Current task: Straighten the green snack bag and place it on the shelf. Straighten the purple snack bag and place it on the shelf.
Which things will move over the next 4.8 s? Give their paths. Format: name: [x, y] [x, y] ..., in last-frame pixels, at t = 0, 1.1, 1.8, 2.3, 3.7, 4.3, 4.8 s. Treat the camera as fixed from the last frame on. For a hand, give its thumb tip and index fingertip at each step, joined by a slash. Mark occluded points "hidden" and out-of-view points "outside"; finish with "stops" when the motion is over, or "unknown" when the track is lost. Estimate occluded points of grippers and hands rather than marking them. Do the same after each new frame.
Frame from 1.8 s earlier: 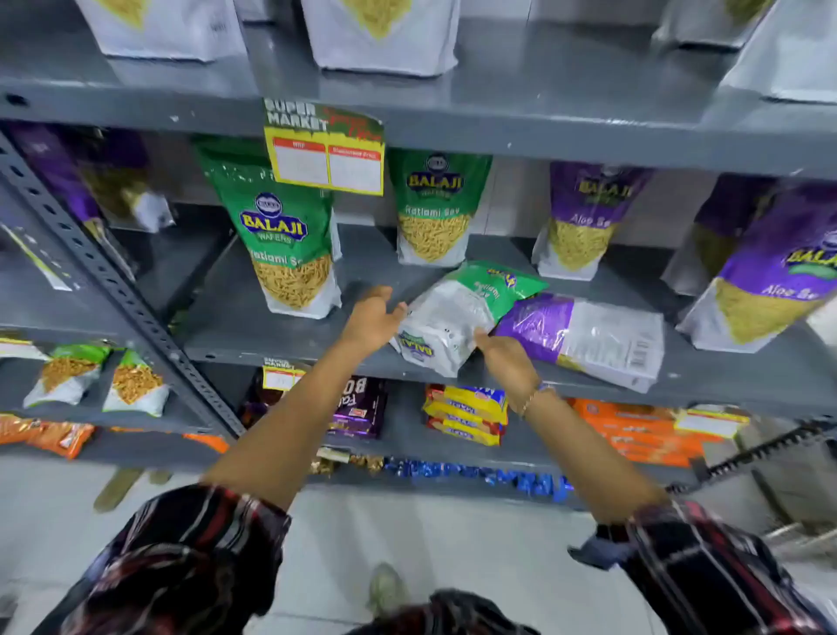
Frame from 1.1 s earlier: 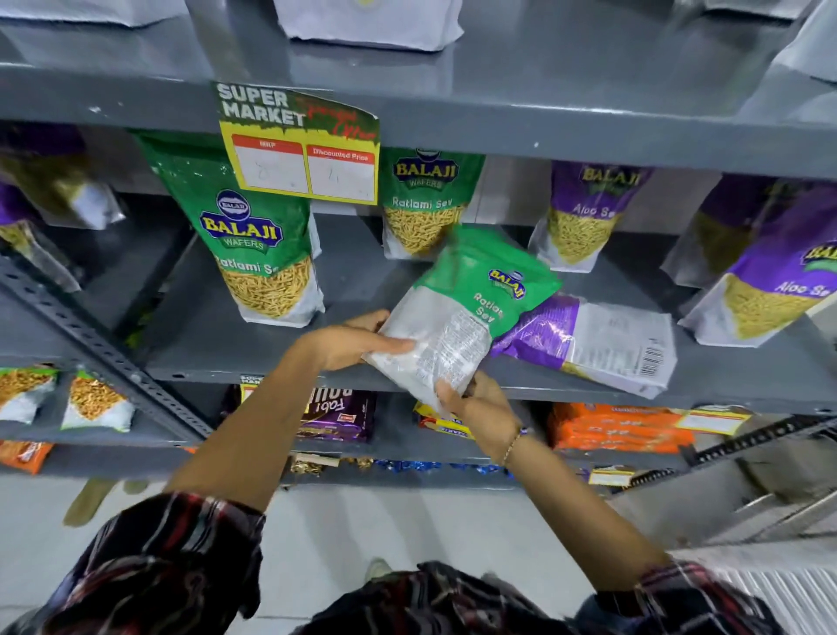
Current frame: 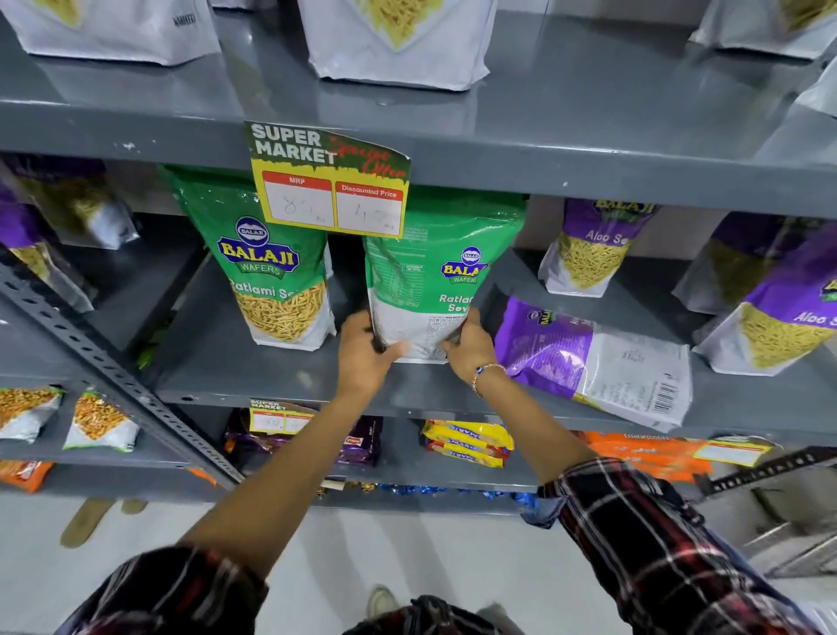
green Ratlami Sev snack bag: [432, 275] [432, 285] [435, 274] [432, 272] [414, 273] stops
purple Aloo Sev snack bag: [592, 361] [592, 361] [592, 361] [592, 361] [617, 281] [624, 285] [625, 288]
left hand: [406, 346]/[381, 325] [423, 356]/[393, 329] [404, 363]/[393, 310] [391, 338]/[391, 305] [605, 302]/[584, 272] [635, 372]/[624, 347] [633, 341]/[586, 317]
right hand: [447, 341]/[457, 313] [453, 373]/[470, 343] [456, 347]/[463, 301] [445, 351]/[469, 304] [627, 336]/[655, 306] [623, 358]/[643, 332] [645, 390]/[630, 378]

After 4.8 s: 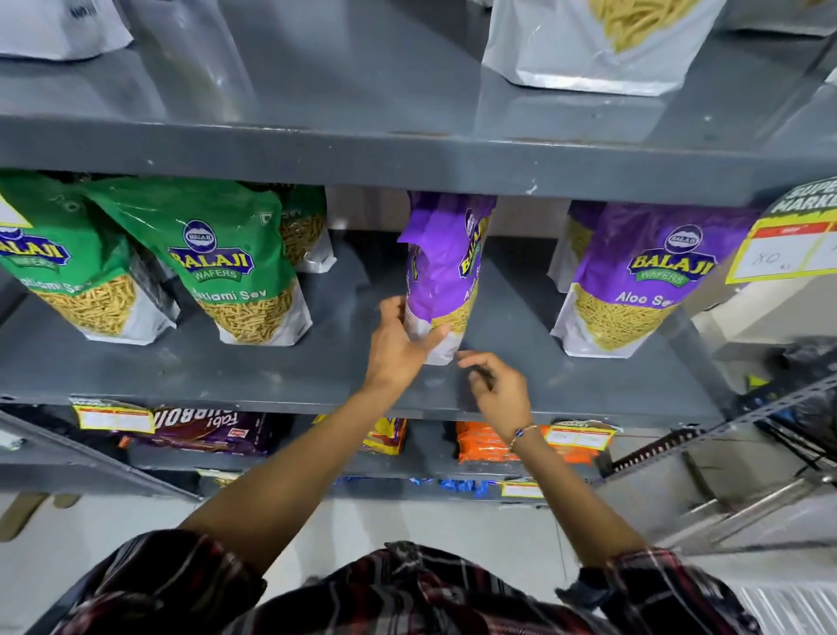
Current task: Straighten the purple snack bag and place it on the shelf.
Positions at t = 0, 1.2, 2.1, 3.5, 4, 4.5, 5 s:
purple Aloo Sev snack bag: [445, 272] [449, 270] [451, 284] [447, 319] stops
purple Aloo Sev snack bag: [643, 279] [643, 279] [643, 279] [643, 279] [625, 287] [650, 321] [638, 354]
left hand: [449, 327]/[412, 303] [403, 301]/[398, 301] [423, 366]/[408, 315] [607, 386]/[552, 314] [601, 347]/[573, 319] [612, 392]/[586, 363] [592, 398]/[563, 375]
right hand: [477, 377]/[460, 365] [460, 346]/[479, 305] [459, 369]/[478, 336] [629, 356]/[678, 322] [629, 360]/[640, 320] [648, 411]/[652, 365] [652, 421]/[683, 390]

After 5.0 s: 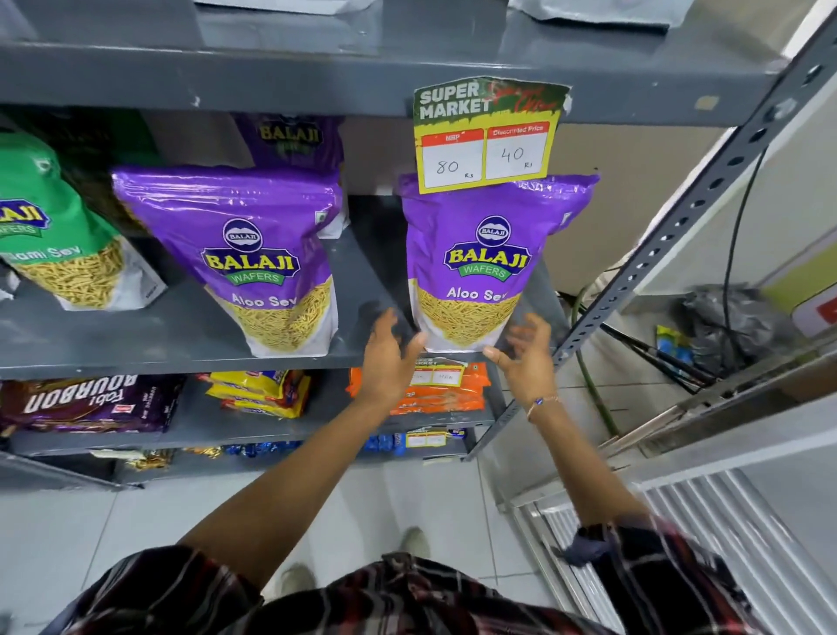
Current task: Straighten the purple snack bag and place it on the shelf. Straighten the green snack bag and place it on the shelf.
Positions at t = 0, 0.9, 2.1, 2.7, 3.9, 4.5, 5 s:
green Ratlami Sev snack bag: [52, 229] [52, 229] outside outside stops
left hand: [421, 333]/[403, 316] [58, 313]/[6, 276] [42, 348]/[38, 319] outside outside outside outside
right hand: [482, 351]/[512, 322] [108, 293]/[155, 268] [80, 351]/[121, 312] [42, 383]/[46, 380] outside outside outside

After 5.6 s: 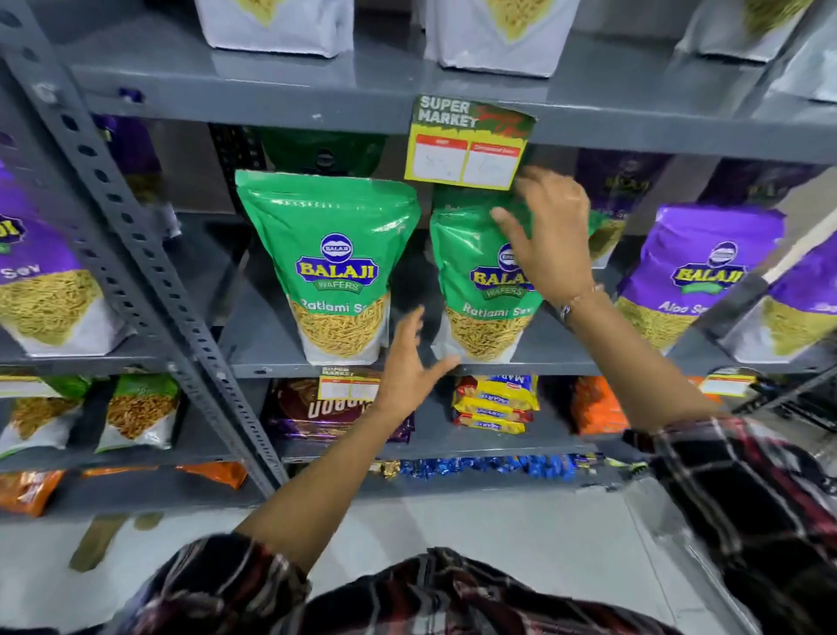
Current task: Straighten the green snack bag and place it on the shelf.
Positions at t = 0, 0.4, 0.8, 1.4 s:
green Ratlami Sev snack bag: [494, 278] [495, 278] [487, 279] [475, 277]
left hand: [458, 358]/[425, 314] [486, 352]/[454, 310] [485, 350]/[454, 307] [489, 362]/[447, 318]
right hand: [500, 211]/[512, 198] [470, 199]/[491, 199] [467, 205]/[484, 189] [545, 217]/[545, 192]

